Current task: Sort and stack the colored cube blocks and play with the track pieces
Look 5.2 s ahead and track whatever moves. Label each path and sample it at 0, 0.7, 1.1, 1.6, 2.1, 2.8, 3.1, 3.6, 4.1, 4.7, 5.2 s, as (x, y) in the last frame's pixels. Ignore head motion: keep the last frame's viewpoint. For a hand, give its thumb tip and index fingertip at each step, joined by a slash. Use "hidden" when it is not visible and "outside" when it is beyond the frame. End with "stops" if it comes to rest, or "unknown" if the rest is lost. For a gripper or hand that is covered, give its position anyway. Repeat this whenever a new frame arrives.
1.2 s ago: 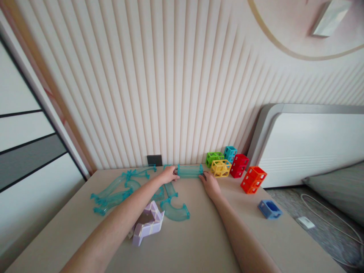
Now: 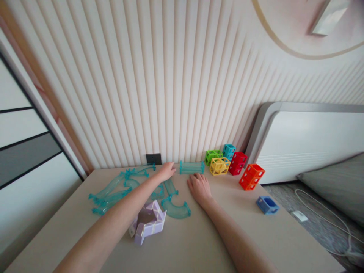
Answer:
curved teal track piece: (176, 212) (176, 212) (176, 212) (176, 212) (176, 212) (176, 212) (176, 212) (176, 212) (176, 210) (171, 217) (168, 219)
left hand: (177, 170)/(178, 167) (128, 201)/(140, 188) (130, 205)/(143, 192) (132, 205)/(144, 193) (131, 206)/(144, 192) (131, 205)/(144, 192) (134, 204)/(145, 193) (137, 205)/(146, 196) (133, 206)/(145, 196) stops
right hand: (188, 180)/(189, 179) (183, 178)/(188, 171) (183, 174)/(189, 168) (183, 173)/(189, 166) (186, 172)/(189, 165) (184, 173)/(185, 166) (180, 179)/(178, 179) (172, 193)/(171, 188) (174, 188)/(173, 191) (171, 203)/(166, 198) (170, 204)/(170, 202)

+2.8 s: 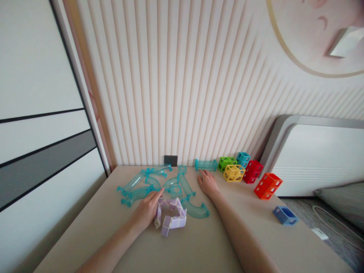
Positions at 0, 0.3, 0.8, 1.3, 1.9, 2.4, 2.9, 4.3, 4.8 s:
straight teal track piece: (186, 186) (186, 186) (186, 186) (186, 185) (185, 186) (185, 186) (189, 185) (198, 171) (206, 161)
curved teal track piece: (196, 212) (196, 212) (196, 212) (195, 210) (190, 216) (186, 218) (185, 215) stops
left hand: (155, 200)/(166, 189) (158, 199)/(167, 190) (161, 200)/(168, 193) (157, 202)/(167, 194) (159, 199)/(168, 192) (158, 200)/(168, 193) (165, 196)/(170, 186) (188, 174)/(191, 169) (199, 159)/(200, 156)
right hand: (199, 176)/(199, 170) (197, 182)/(194, 181) (191, 193)/(188, 189) (193, 188)/(191, 192) (189, 202)/(184, 198) (188, 204)/(188, 202) (197, 192)/(190, 185) (211, 172)/(205, 166) (217, 164)/(212, 159)

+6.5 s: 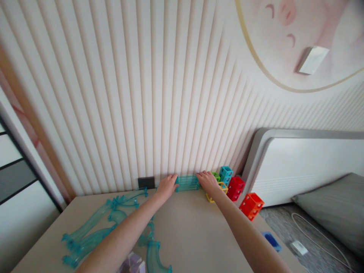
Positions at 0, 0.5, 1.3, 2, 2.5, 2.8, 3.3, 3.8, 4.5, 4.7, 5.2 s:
wavy teal track piece: (90, 223) (90, 223) (90, 223) (90, 223) (90, 223) (90, 223) (93, 218) (91, 216) (85, 215) (88, 214) (89, 218)
left hand: (176, 185)/(177, 179) (176, 185)/(178, 177) (148, 190)/(152, 183) (87, 238)/(95, 225) (102, 242)/(111, 231) (80, 233)/(85, 225) (71, 231)/(78, 229) (69, 235)/(77, 226) (62, 237)/(76, 225) (65, 236)/(78, 226) (66, 237)/(80, 227)
right hand: (199, 179)/(197, 179) (201, 179)/(198, 178) (180, 221)/(174, 220) (165, 236)/(161, 233) (162, 240)/(158, 238) (162, 241)/(158, 240) (162, 241)/(159, 240) (163, 241)/(159, 240) (163, 230)/(158, 230) (144, 222)/(139, 217) (132, 216)/(128, 217)

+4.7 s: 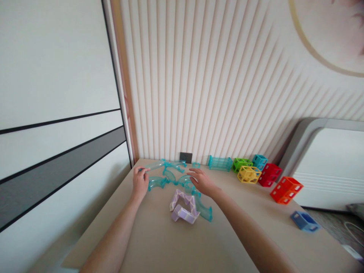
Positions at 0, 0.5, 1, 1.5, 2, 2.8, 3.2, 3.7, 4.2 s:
wavy teal track piece: (154, 166) (154, 168) (152, 163) (152, 162) (153, 163) (160, 166) (159, 166) (168, 160) (195, 150)
wavy teal track piece: (176, 164) (176, 164) (176, 164) (176, 164) (175, 164) (177, 163) (177, 155) (197, 160) (206, 148)
left hand: (145, 173)/(150, 171) (145, 174)/(151, 171) (143, 172)/(148, 168) (149, 174)/(150, 167) (148, 174)/(152, 168) (152, 175)/(158, 170) (153, 175)/(158, 170) (163, 167)/(161, 163) (191, 163)/(198, 157)
right hand: (191, 178)/(186, 175) (180, 175)/(176, 176) (177, 173)/(178, 176) (185, 167)/(178, 165) (184, 165)/(183, 165) (182, 165)/(183, 165) (184, 159)/(184, 161) (198, 167)/(201, 170) (200, 156)/(205, 149)

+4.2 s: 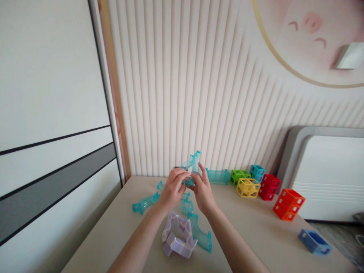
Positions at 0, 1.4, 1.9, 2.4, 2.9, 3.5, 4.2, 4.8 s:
wavy teal track piece: (187, 166) (182, 170) (174, 172) (177, 175) (184, 180) (178, 171) (192, 167) (190, 165)
wavy teal track piece: (196, 167) (189, 170) (190, 170) (189, 181) (188, 185) (184, 172) (192, 175) (191, 173)
left hand: (184, 181)/(190, 174) (186, 177)/(186, 170) (175, 167)/(178, 169) (180, 171)/(183, 171) (185, 176)/(188, 173) (182, 174)/(169, 161) (177, 169)/(181, 169) (176, 169)/(178, 164)
right hand: (192, 172)/(198, 163) (189, 178)/(187, 174) (193, 179)/(189, 174) (193, 183)/(188, 187) (198, 184)/(189, 184) (184, 188)/(184, 173) (210, 166)/(208, 163) (214, 165)/(209, 162)

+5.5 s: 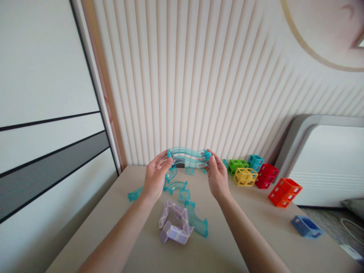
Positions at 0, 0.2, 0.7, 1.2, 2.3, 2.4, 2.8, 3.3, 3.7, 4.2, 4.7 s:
wavy teal track piece: (188, 153) (187, 153) (187, 154) (183, 158) (213, 177) (214, 177) (214, 176) (214, 176) (217, 175) stops
wavy teal track piece: (188, 161) (188, 160) (187, 161) (184, 165) (213, 181) (214, 182) (214, 180) (215, 180) stops
purple and white snake puzzle: (175, 224) (175, 224) (175, 224) (175, 224) (175, 224) (175, 224) (175, 224) (175, 224) (177, 225) (178, 231) (176, 230)
left hand: (171, 158)/(169, 151) (170, 158)/(169, 153) (171, 158)/(163, 146) (177, 162)/(174, 159) (162, 195)/(168, 194) (162, 195)/(169, 194) (162, 195)/(168, 194) (163, 195)/(168, 194) (170, 204)/(174, 200) (174, 214)/(179, 211) (150, 188)/(149, 181)
right hand: (211, 156)/(206, 151) (210, 157)/(205, 151) (208, 157)/(204, 152) (185, 174)/(188, 159) (218, 184)/(217, 177) (219, 184)/(218, 178) (219, 181)/(217, 176) (223, 182)/(217, 173) (216, 184)/(211, 179) (191, 203)/(187, 199) (192, 204)/(189, 201)

